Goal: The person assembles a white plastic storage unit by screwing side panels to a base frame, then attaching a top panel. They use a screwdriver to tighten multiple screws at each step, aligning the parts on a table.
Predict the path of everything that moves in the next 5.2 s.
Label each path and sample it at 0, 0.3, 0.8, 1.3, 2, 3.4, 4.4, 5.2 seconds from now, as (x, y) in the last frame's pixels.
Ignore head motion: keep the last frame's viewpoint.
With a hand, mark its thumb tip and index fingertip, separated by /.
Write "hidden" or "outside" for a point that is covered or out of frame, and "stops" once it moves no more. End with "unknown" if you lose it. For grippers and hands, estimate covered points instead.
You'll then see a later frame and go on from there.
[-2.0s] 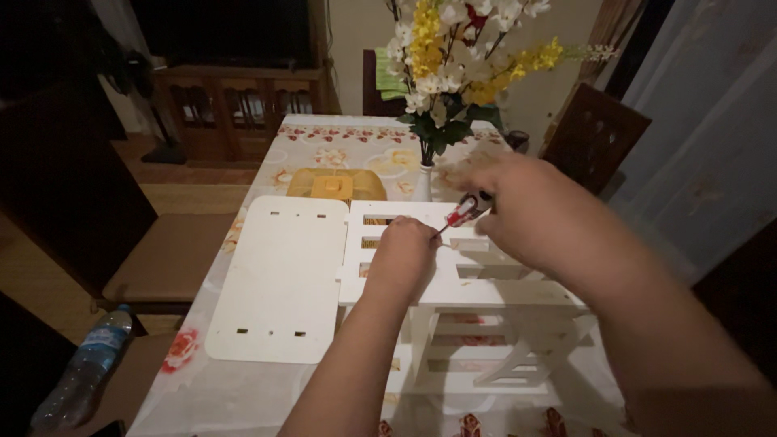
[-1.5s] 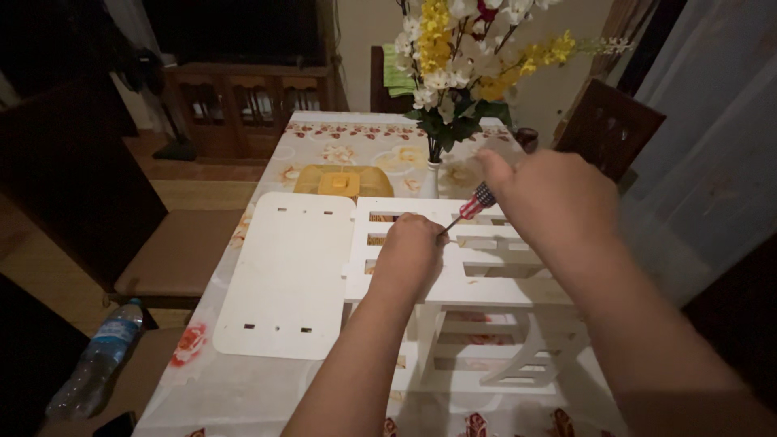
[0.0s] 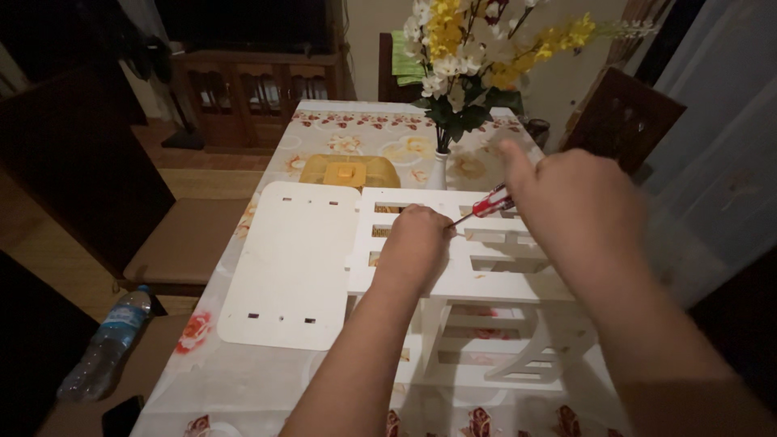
screwdriver with stars-and-stripes handle: (482, 208) (479, 207) (485, 206) (481, 204) (486, 206) outside (382, 396) (631, 174)
small metal screw: hidden hidden hidden hidden hidden outside (256, 374) (449, 256)
left hand: (452, 233)/(448, 235) (451, 233)/(449, 234) (450, 234)/(448, 236) (452, 232)/(451, 233) (455, 233)/(454, 234) outside (258, 373)/(251, 363) (524, 204)/(522, 201)
right hand: (502, 141)/(538, 206) (487, 219)/(473, 168) (497, 156)/(539, 206) (497, 192)/(522, 187) (510, 200)/(523, 180) outside (408, 422)/(412, 386) (685, 162)/(648, 171)

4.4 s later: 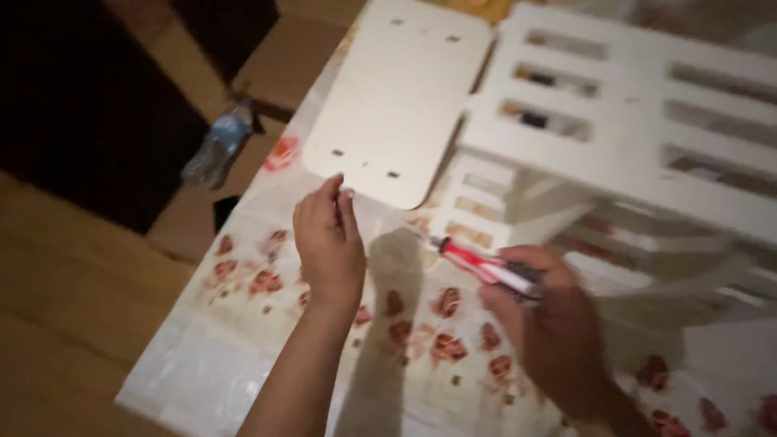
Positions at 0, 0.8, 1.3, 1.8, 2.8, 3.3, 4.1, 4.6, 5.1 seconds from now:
screwdriver with stars-and-stripes handle: (467, 260) outside hidden hidden outside outside outside outside outside
small metal screw: (344, 192) (628, 119) outside outside outside outside outside outside outside
left hand: (345, 191)/(340, 180) outside outside outside outside outside outside outside/(775, 65) outside/(766, 70)
right hand: (490, 294)/(506, 263) outside unknown

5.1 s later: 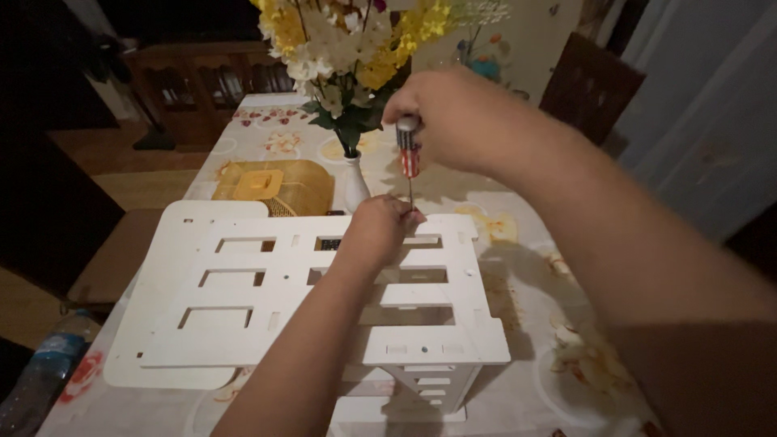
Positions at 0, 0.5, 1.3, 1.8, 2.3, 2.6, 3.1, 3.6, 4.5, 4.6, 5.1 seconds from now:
screwdriver with stars-and-stripes handle: (410, 161) (410, 157) (412, 164) (416, 160) (419, 158) (424, 155) (424, 151) (423, 154) (423, 157) (421, 160) (428, 154)
right hand: (418, 146)/(390, 114) (376, 127)/(422, 113) (380, 143)/(423, 119) (400, 127)/(434, 119) (431, 137)/(406, 115) (415, 124)/(442, 112) (427, 134)/(412, 104) (397, 118)/(447, 115) (397, 121)/(438, 123) (404, 136)/(411, 116) (413, 114)/(461, 115)

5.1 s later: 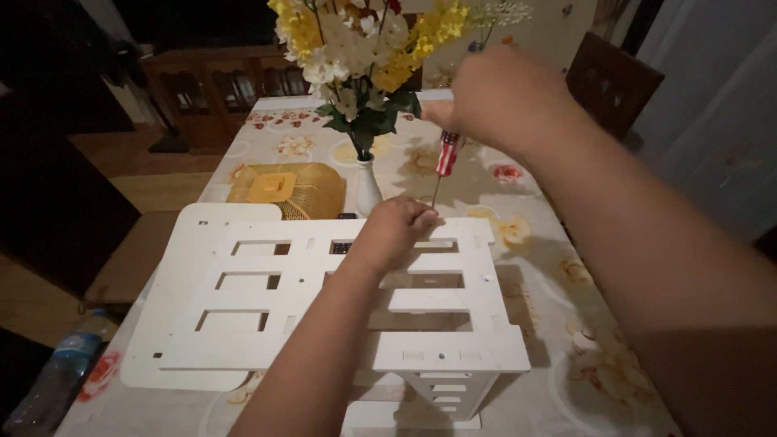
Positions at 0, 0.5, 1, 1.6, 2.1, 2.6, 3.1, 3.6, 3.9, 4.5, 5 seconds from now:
screwdriver with stars-and-stripes handle: (446, 159) (435, 157) (434, 163) (431, 161) (429, 164) (432, 161) (433, 159) (430, 160) (436, 163) (440, 160) (451, 157)
right hand: (432, 118)/(480, 120) (442, 129)/(426, 104) (408, 119)/(452, 127) (417, 126)/(446, 116) (421, 147)/(405, 119) (401, 112)/(462, 122) (424, 128)/(442, 117) (412, 141)/(423, 108) (418, 126)/(459, 118) (447, 149)/(431, 128) (441, 124)/(458, 112)

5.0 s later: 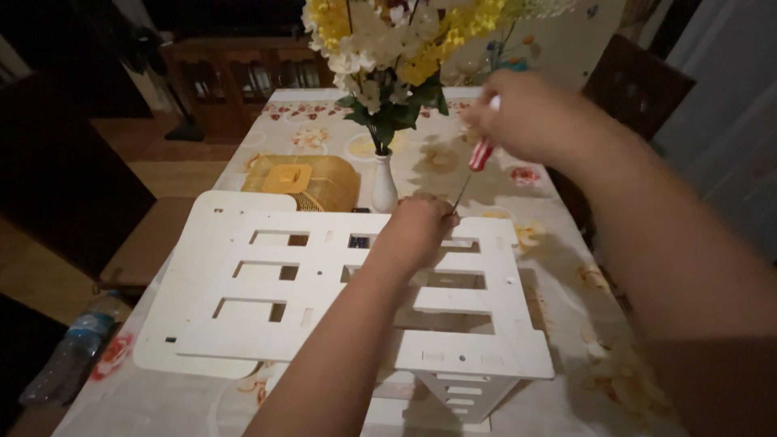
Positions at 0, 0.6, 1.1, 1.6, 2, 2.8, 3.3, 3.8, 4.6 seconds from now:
screwdriver with stars-and-stripes handle: (480, 157) (458, 169) (456, 173) (464, 170) (459, 163) (469, 165) (478, 168) (478, 159) (481, 157)
right hand: (471, 122)/(489, 111) (445, 132)/(468, 126) (465, 164)/(442, 145) (439, 121)/(481, 144) (468, 144)/(459, 124) (467, 139)/(483, 127) (465, 163)/(476, 110) (478, 111)/(525, 114) (468, 109)/(521, 123)

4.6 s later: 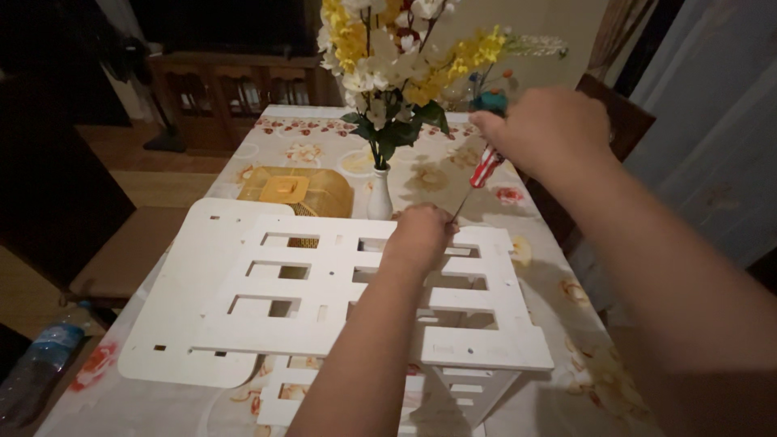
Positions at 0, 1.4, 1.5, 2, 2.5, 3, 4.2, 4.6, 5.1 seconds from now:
screwdriver with stars-and-stripes handle: (483, 170) (462, 178) (463, 175) (466, 176) (473, 176) (467, 179) stops
right hand: (474, 127)/(519, 142) (461, 153)/(477, 127) (454, 139)/(482, 130) (476, 158)/(463, 131) (458, 139)/(505, 150) (457, 141)/(483, 143) (454, 151)/(487, 147) (460, 139)/(485, 143) (460, 164)/(467, 125)

